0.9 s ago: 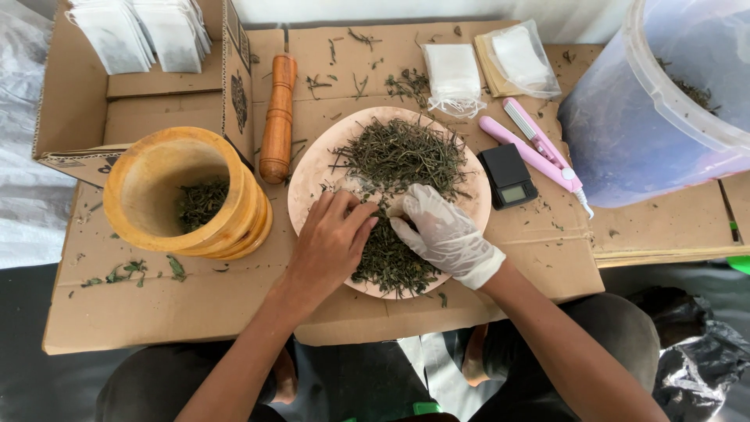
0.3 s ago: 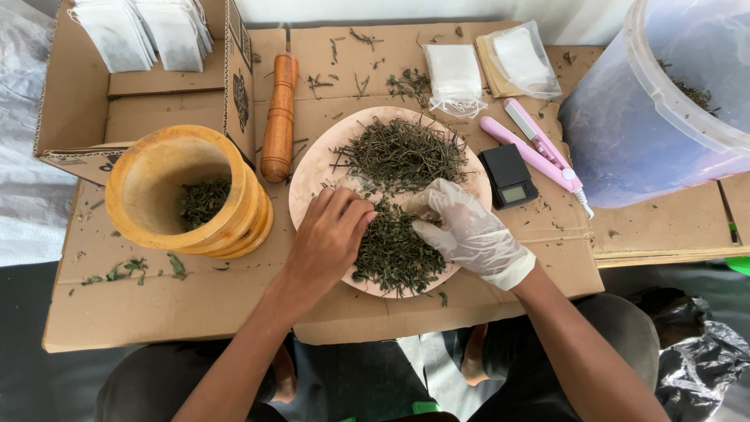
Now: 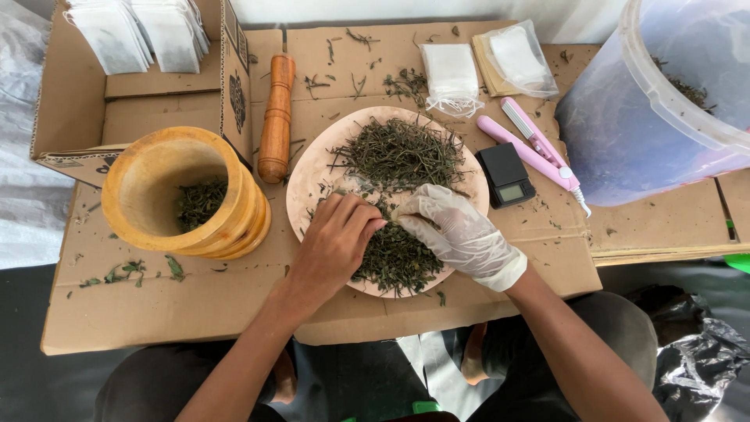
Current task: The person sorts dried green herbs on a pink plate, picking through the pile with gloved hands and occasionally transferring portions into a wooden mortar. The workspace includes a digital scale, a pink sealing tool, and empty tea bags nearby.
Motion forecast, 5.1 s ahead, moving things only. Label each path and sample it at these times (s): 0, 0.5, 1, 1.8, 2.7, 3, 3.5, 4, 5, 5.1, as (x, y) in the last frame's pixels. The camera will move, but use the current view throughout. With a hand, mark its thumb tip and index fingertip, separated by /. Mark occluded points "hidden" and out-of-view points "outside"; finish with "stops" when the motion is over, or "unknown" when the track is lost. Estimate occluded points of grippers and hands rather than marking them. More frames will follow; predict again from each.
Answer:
left hand: (384, 223)/(380, 226) (364, 210)/(367, 207) (384, 220)/(376, 230) (376, 211)/(378, 219) (373, 196)/(378, 189) (371, 194)/(377, 188) (366, 197)/(372, 191) (363, 207)/(361, 189) (369, 214)/(368, 196) (369, 214)/(369, 196)
right hand: (403, 218)/(400, 215) (433, 179)/(429, 173) (402, 230)/(408, 220) (412, 217)/(405, 211) (386, 229)/(379, 213) (372, 229)/(374, 215) (405, 184)/(406, 174) (416, 204)/(418, 170) (409, 218)/(411, 180) (410, 215)/(412, 178)

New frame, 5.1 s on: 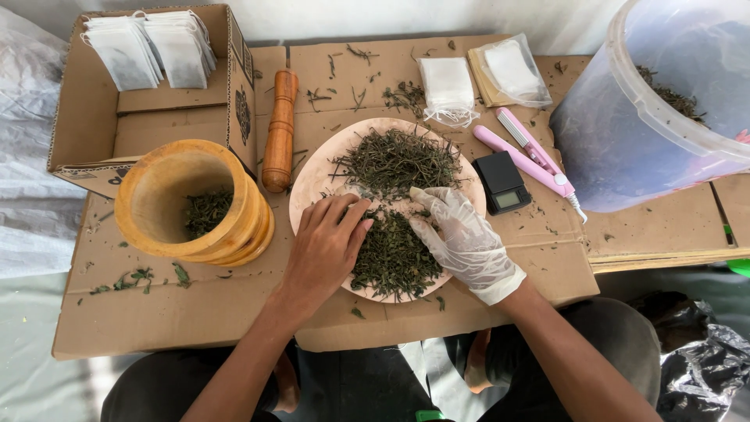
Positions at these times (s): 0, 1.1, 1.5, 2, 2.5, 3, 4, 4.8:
left hand: (371, 223)/(370, 205) (367, 220)/(365, 205) (366, 221)/(364, 222) (386, 235)/(391, 227) (357, 235)/(356, 245) (346, 248)/(343, 256) (362, 232)/(373, 226) (359, 221)/(361, 220)
right hand: (411, 223)/(413, 187) (421, 217)/(415, 193) (401, 232)/(396, 221) (395, 230)/(400, 223) (424, 190)/(427, 166) (412, 212)/(401, 193) (399, 227)/(395, 226) (428, 194)/(439, 168)

